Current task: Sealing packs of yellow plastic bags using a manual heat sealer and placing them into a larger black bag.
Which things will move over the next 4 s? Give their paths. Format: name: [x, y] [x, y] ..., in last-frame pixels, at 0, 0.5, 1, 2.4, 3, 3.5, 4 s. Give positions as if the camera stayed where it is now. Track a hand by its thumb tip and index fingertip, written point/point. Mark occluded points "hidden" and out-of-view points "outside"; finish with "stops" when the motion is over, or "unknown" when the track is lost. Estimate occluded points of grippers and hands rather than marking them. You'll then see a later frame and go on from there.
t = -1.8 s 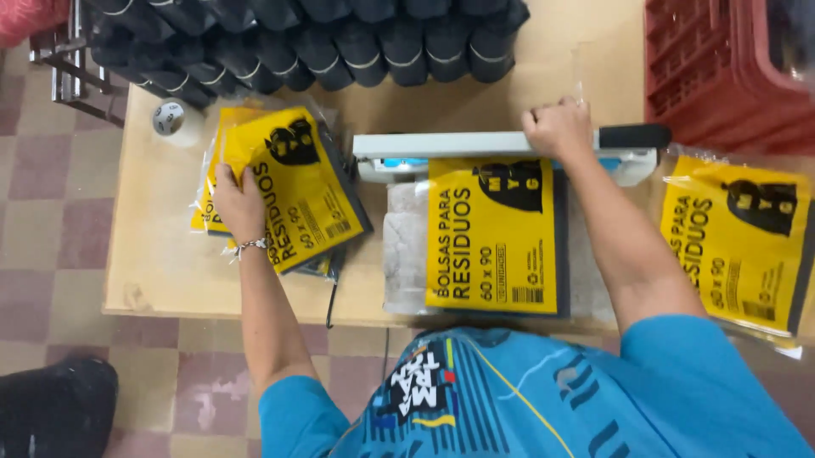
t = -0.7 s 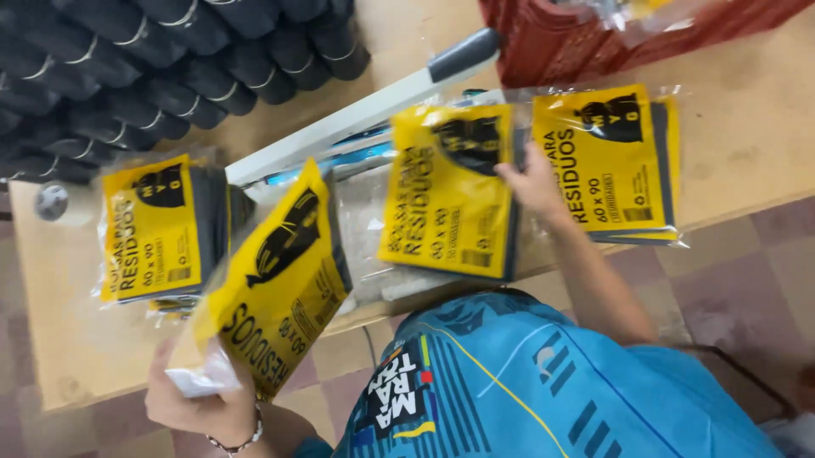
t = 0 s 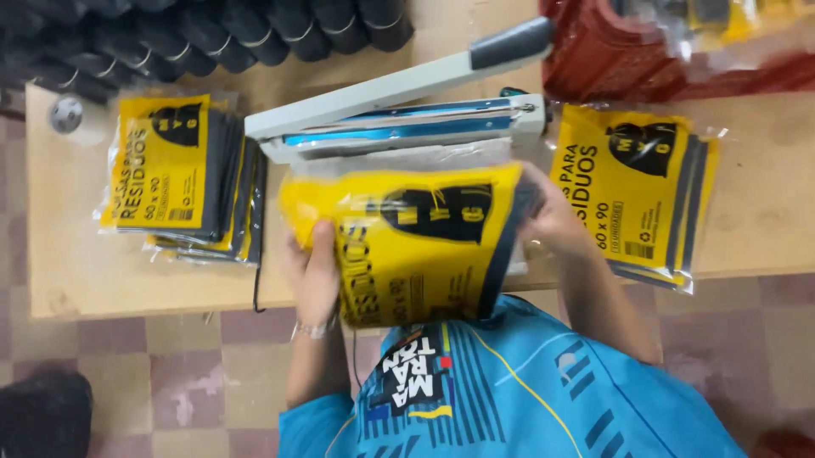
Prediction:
white heat sealer with lever arm: [397, 88] [397, 88] [396, 79] [412, 113] [400, 87] [395, 80] [395, 80]
yellow pack of garbage bags: [410, 248] [400, 207] [394, 198] [392, 201] [392, 201] [399, 200] [603, 181]
yellow pack of garbage bags: [166, 163] [166, 163] [166, 163] [206, 172] [146, 167] [163, 222] [338, 236]
left hand: [337, 200]/[316, 202] [330, 161]/[331, 168] [324, 153]/[328, 164] [174, 163]/[128, 170] [107, 172]/[103, 182] [92, 257]/[100, 279] [274, 276]/[273, 282]
right hand: [496, 249]/[488, 176] [458, 133]/[465, 140] [375, 45]/[398, 49] [424, 83]/[438, 92] [391, 96]/[402, 91] [435, 166]/[443, 157] [664, 168]/[678, 151]

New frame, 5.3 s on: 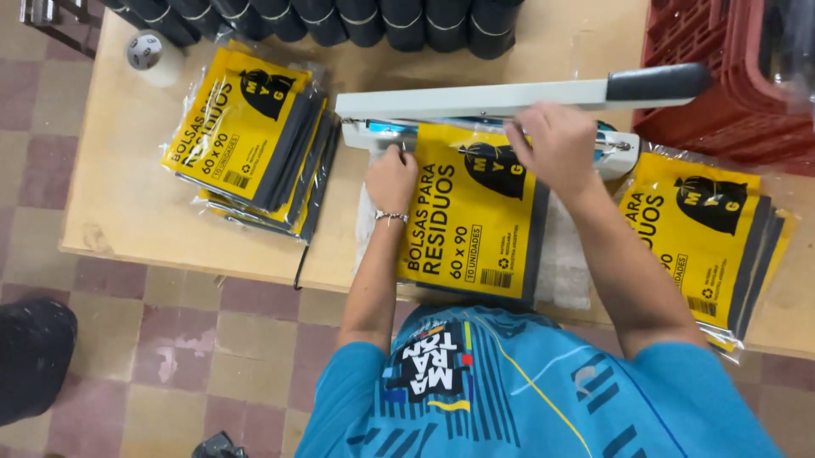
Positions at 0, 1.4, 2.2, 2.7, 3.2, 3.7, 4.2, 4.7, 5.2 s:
white heat sealer with lever arm: [512, 98] [499, 126] [510, 100] [516, 93] [516, 93] [516, 93] [516, 93] [511, 90] [485, 117]
yellow pack of garbage bags: [474, 212] [470, 211] [470, 211] [461, 207] [672, 230] [687, 232] stops
yellow pack of garbage bags: [239, 125] [265, 140] [233, 142] [264, 186] [486, 246] [496, 225] [477, 215] stops
left hand: [408, 156]/[403, 162] [235, 137]/[202, 136] [203, 145]/[196, 152] [203, 223]/[195, 252] [415, 272]/[415, 259] [435, 203]/[433, 205] [411, 160]/[408, 162] [405, 151]/[403, 164] [399, 147]/[395, 157]
right hand: [507, 122]/[521, 123] [511, 96]/[518, 105] [507, 98]/[515, 105] [514, 178]/[518, 165] [752, 226]/[772, 219] [540, 210]/[556, 214] [547, 147]/[547, 154] [506, 66]/[523, 78] [502, 89]/[519, 107]

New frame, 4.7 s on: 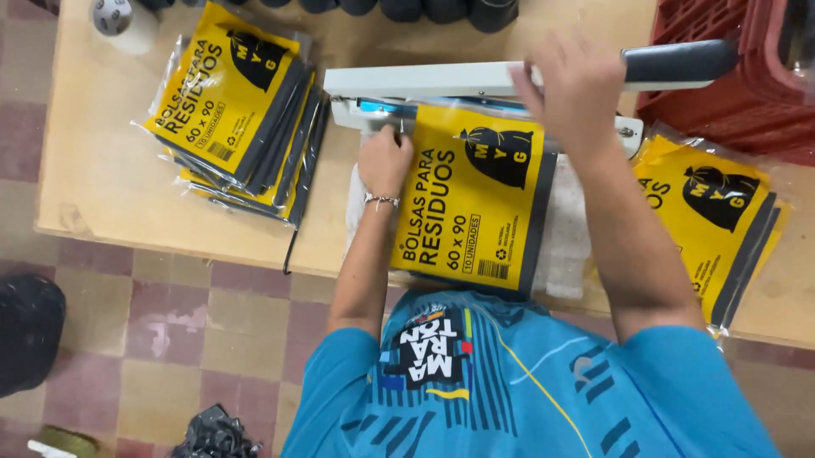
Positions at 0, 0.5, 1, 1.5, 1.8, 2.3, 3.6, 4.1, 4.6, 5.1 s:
white heat sealer with lever arm: [520, 79] [487, 102] [501, 107] [499, 106] [502, 101] [524, 76] [524, 76] [524, 76] [514, 78] [498, 100]
yellow pack of garbage bags: [471, 197] [471, 202] [478, 203] [478, 203] [478, 203] [475, 200] [682, 221] stops
yellow pack of garbage bags: [227, 89] [227, 89] [225, 87] [269, 119] [272, 119] [206, 118] [486, 216] [473, 195] stops
left hand: [402, 137]/[400, 150] [396, 133]/[391, 143] [251, 149]/[249, 150] [225, 108]/[175, 108] [225, 110]/[221, 117] [160, 134]/[166, 153] [417, 192]/[417, 209] [406, 132]/[401, 137] [399, 122]/[399, 135] [294, 147]/[289, 132]
right hand: [515, 52]/[533, 66] [507, 73]/[524, 91] [515, 75]/[522, 89] [519, 74]/[525, 89] [516, 70]/[533, 85] [526, 137]/[549, 146] [560, 185]/[565, 170] [557, 127]/[560, 128] [511, 41]/[538, 66] [519, 72]/[525, 87]

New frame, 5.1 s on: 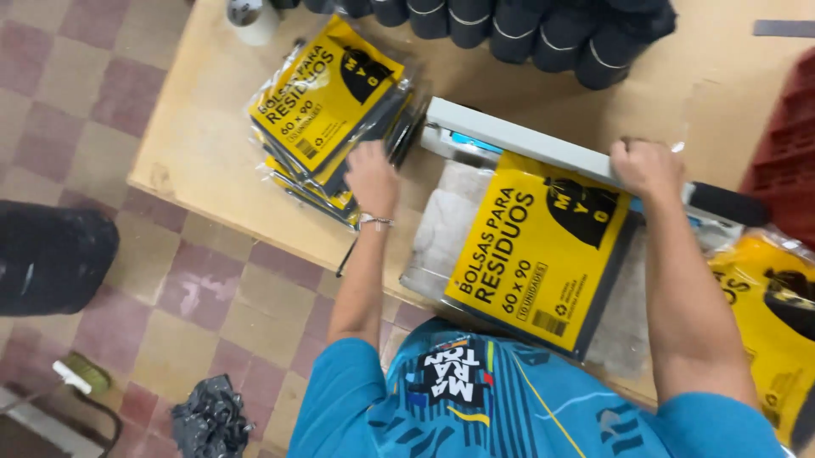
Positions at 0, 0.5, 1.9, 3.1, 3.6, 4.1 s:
white heat sealer with lever arm: [591, 163] [594, 163] [629, 142] [629, 142] [629, 142] [597, 147]
yellow pack of garbage bags: [541, 252] [541, 252] [543, 243] [773, 335] stops
yellow pack of garbage bags: [329, 95] [330, 92] [367, 201] [539, 274] [538, 246] [539, 243]
left hand: [378, 165]/[379, 150] [336, 152]/[334, 150] [300, 204]/[297, 228] [493, 205]/[484, 203] [486, 164]/[479, 167] [487, 155]/[482, 168]
right hand: [622, 142]/[621, 156] [623, 143]/[620, 155] [587, 231]/[612, 228] [618, 248]/[624, 241] [638, 200]/[651, 212] [624, 120]/[634, 142]

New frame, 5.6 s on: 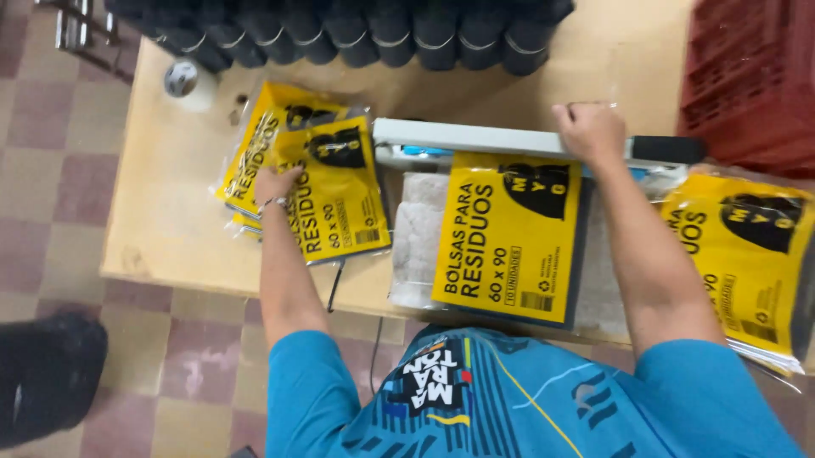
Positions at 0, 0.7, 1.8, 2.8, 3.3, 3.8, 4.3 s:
white heat sealer with lever arm: [535, 142] [557, 124] stops
yellow pack of garbage bags: [512, 238] [504, 235] [730, 252] stops
yellow pack of garbage bags: [334, 188] [295, 208] [552, 285] [514, 241] [514, 240] [512, 243] [509, 236]
left hand: [315, 174]/[287, 177] [267, 228]/[259, 218] [512, 262]/[494, 233] [474, 169]/[464, 170] [577, 302]/[596, 264] [456, 189]/[436, 174] [445, 162]/[440, 167]
right hand: [555, 105]/[569, 121] [547, 219]/[574, 214] [606, 264]/[612, 239] [586, 161]/[588, 158] [607, 130]/[613, 131] [598, 177]/[608, 171] [599, 171]/[605, 167]

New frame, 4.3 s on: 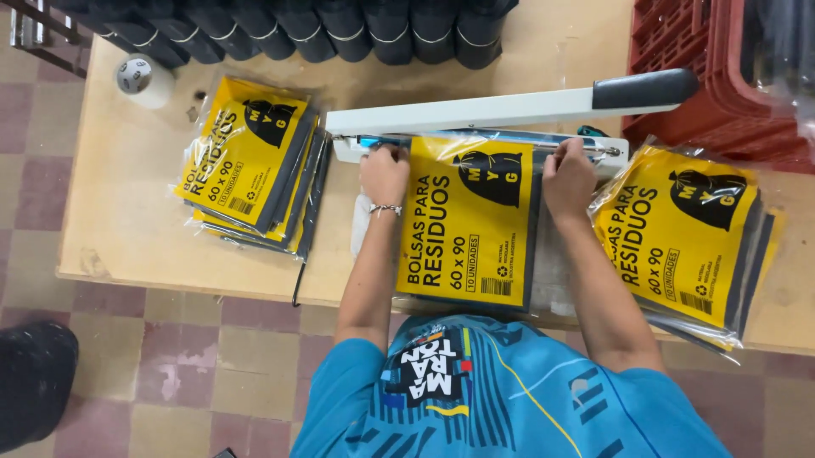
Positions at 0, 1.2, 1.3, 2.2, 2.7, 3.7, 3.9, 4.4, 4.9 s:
white heat sealer with lever arm: [503, 108] [491, 135] [495, 134] [494, 128] [506, 110] [506, 110] [506, 110] [506, 110] [497, 112]
yellow pack of garbage bags: [469, 223] [472, 221] [472, 221] [472, 221] [471, 219] [690, 232] stops
yellow pack of garbage bags: [247, 153] [240, 144] [241, 145] [294, 198] [272, 204] [498, 254] [491, 249] [477, 222] [474, 221]
left hand: [406, 152]/[402, 157] [284, 197]/[272, 181] [287, 195]/[276, 178] [261, 186]/[248, 192] [251, 194]/[216, 187] [450, 247]/[440, 219] [446, 211]/[424, 196] [408, 162]/[403, 165] [403, 157]/[402, 165]
right hand: [550, 156]/[555, 152] [496, 102]/[508, 117] [496, 100]/[509, 115] [502, 96]/[517, 111] [503, 206]/[536, 198] [542, 236]/[557, 216] [537, 211]/[546, 202] [550, 154]/[555, 161] [493, 81]/[522, 106]

